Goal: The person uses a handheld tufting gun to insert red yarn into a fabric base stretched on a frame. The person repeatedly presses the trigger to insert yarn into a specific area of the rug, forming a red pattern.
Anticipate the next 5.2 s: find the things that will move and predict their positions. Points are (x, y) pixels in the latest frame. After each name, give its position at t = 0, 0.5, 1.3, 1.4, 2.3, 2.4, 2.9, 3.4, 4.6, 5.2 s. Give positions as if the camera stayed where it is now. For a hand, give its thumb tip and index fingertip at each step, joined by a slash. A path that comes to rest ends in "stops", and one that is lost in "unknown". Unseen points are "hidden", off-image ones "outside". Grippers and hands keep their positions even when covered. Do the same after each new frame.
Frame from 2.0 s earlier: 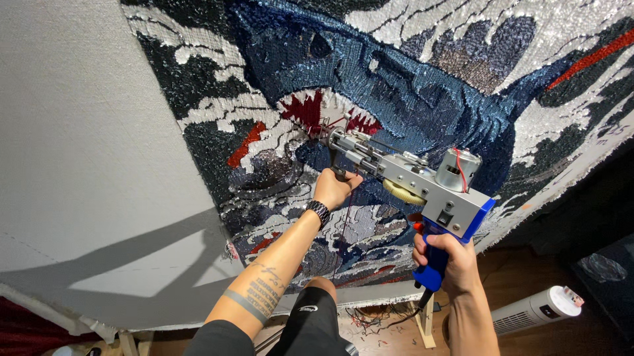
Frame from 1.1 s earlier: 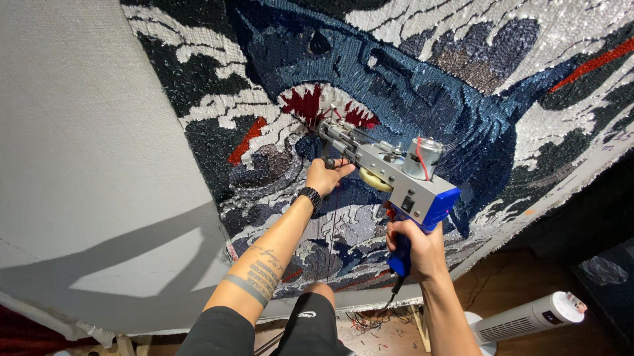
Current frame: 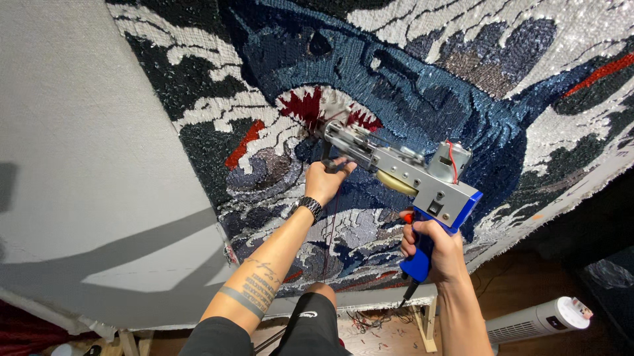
silver and blue tufting gun: (419, 184) (419, 175) (423, 166) (423, 165) (455, 194) (449, 197) (428, 207) (418, 196) (415, 180) (418, 174)
left hand: (354, 167)/(345, 160) (355, 157)/(347, 150) (348, 152)/(350, 153) (354, 145)/(352, 149) (375, 161)/(372, 159) (373, 169)/(370, 164) (363, 181)/(357, 181) (360, 176)/(351, 171) (352, 166)/(346, 159) (355, 157)/(348, 149)
right hand: (412, 226)/(401, 215) (412, 220)/(402, 209) (418, 212)/(414, 204) (417, 212)/(415, 203) (460, 259)/(445, 243) (453, 260)/(445, 239) (430, 258)/(424, 241) (416, 247)/(414, 238) (411, 224)/(408, 209) (415, 220)/(415, 201)

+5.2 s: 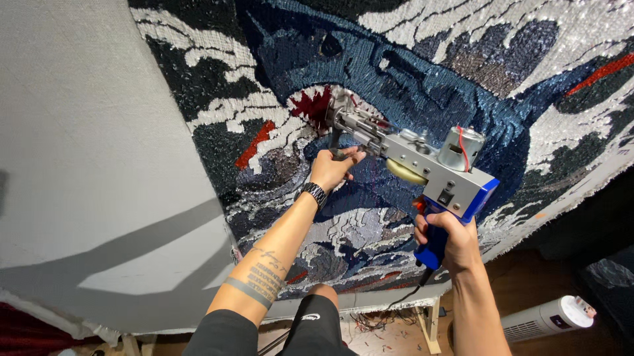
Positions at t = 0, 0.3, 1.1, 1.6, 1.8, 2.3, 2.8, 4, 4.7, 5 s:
silver and blue tufting gun: (426, 172) (427, 168) (433, 156) (447, 175) (456, 183) (464, 187) (470, 195) (447, 208) (437, 194) (431, 190)
left hand: (363, 157)/(355, 149) (363, 153)/(355, 145) (361, 139)/(357, 132) (365, 151)/(367, 139) (373, 156)/(377, 144) (382, 160)/(386, 154) (390, 165)/(388, 167) (369, 182)/(375, 184) (367, 184)/(366, 187) (368, 181)/(366, 184)
right hand: (424, 216)/(424, 198) (424, 214)/(425, 196) (429, 203)/(423, 190) (451, 223)/(437, 222) (465, 237)/(445, 239) (470, 242)/(450, 219) (478, 252)/(463, 220) (454, 257)/(443, 235) (444, 246)/(443, 229) (433, 238)/(432, 224)

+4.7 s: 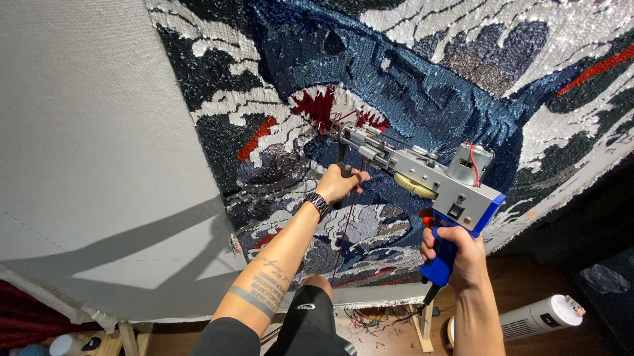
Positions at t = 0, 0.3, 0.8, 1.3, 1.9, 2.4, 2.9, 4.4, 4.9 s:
silver and blue tufting gun: (434, 184) (428, 180) (409, 172) (419, 178) (429, 194) (423, 183) (409, 169) (424, 162) (429, 155)
left hand: (367, 175)/(366, 178) (368, 172)/(365, 175) (361, 162)/(357, 165) (362, 163)/(358, 166) (364, 174)/(362, 176) (360, 171)/(355, 171) (352, 162)/(350, 162) (353, 158)/(350, 153) (355, 147)/(351, 143)
right hand: (440, 232)/(439, 216) (430, 223)/(429, 210) (405, 208)/(409, 198) (409, 210)/(411, 213) (425, 239)/(432, 235) (415, 228)/(416, 227) (396, 209)/(393, 202) (413, 202)/(409, 197) (417, 197)/(412, 191)

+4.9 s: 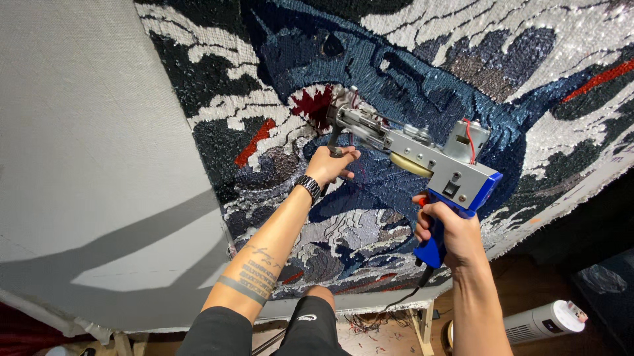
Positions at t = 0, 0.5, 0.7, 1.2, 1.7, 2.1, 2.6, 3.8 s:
silver and blue tufting gun: (432, 164) (435, 158) (438, 153) (450, 166) (482, 187) (471, 196) (443, 197) (420, 176)
left hand: (356, 155)/(352, 150) (356, 146)/(352, 140) (353, 141)/(352, 134) (366, 149)/(373, 146) (384, 156)/(392, 158) (385, 173)/(384, 176) (371, 188)/(368, 190) (358, 166)/(353, 158)
right hand: (420, 209)/(415, 202) (422, 204)/(418, 198) (423, 202)/(418, 194) (438, 213)/(439, 217) (472, 239)/(479, 251) (464, 246)/(463, 237) (441, 244)/(447, 243) (408, 217)/(403, 212)

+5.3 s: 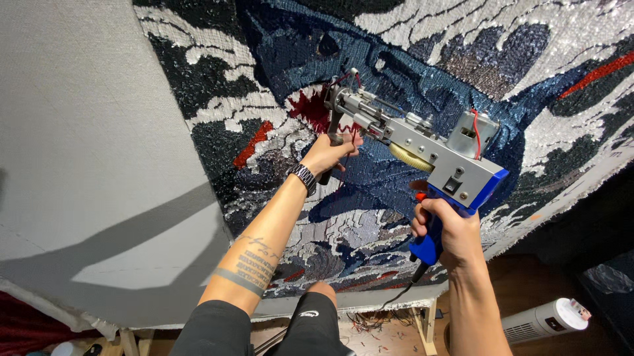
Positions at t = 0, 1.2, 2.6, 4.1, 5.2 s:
silver and blue tufting gun: (434, 157) (447, 200) (414, 177) (445, 174) (444, 200)
left hand: (357, 149)/(354, 140) (373, 172)/(370, 178) (355, 159)/(352, 159) (368, 154)/(371, 154) (373, 181)/(369, 188)
right hand: (419, 203)/(420, 203) (441, 244)/(440, 244) (404, 221)/(400, 212) (439, 219)/(437, 218) (443, 246)/(445, 237)

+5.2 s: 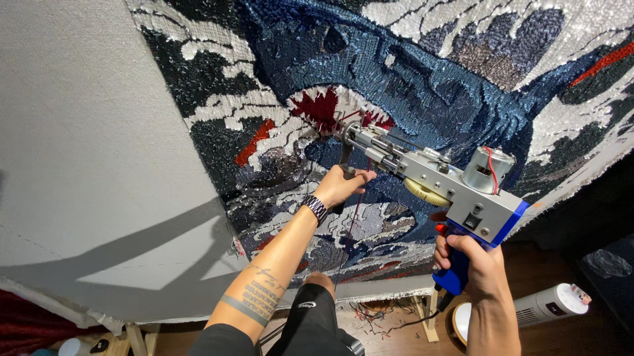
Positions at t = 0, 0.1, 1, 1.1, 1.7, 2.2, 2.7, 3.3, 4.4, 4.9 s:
silver and blue tufting gun: (449, 192) (449, 192) (420, 168) (422, 168) (431, 158) (438, 159) (472, 182) (450, 193) (413, 171) (423, 168)
left hand: (375, 174)/(371, 181) (375, 175)/(371, 182) (362, 151)/(355, 149) (361, 151)/(356, 148) (363, 140)/(359, 137) (369, 138)/(359, 137) (384, 147)/(381, 159) (379, 175)/(373, 175) (364, 154)/(355, 151) (368, 149)/(360, 144)
right hand: (449, 239)/(450, 230) (449, 240)/(451, 231) (416, 210)/(413, 202) (417, 213)/(415, 204) (425, 204)/(423, 198) (430, 206)/(430, 204) (472, 235)/(456, 214) (451, 242)/(441, 233) (412, 215)/(415, 214) (423, 210)/(422, 204)

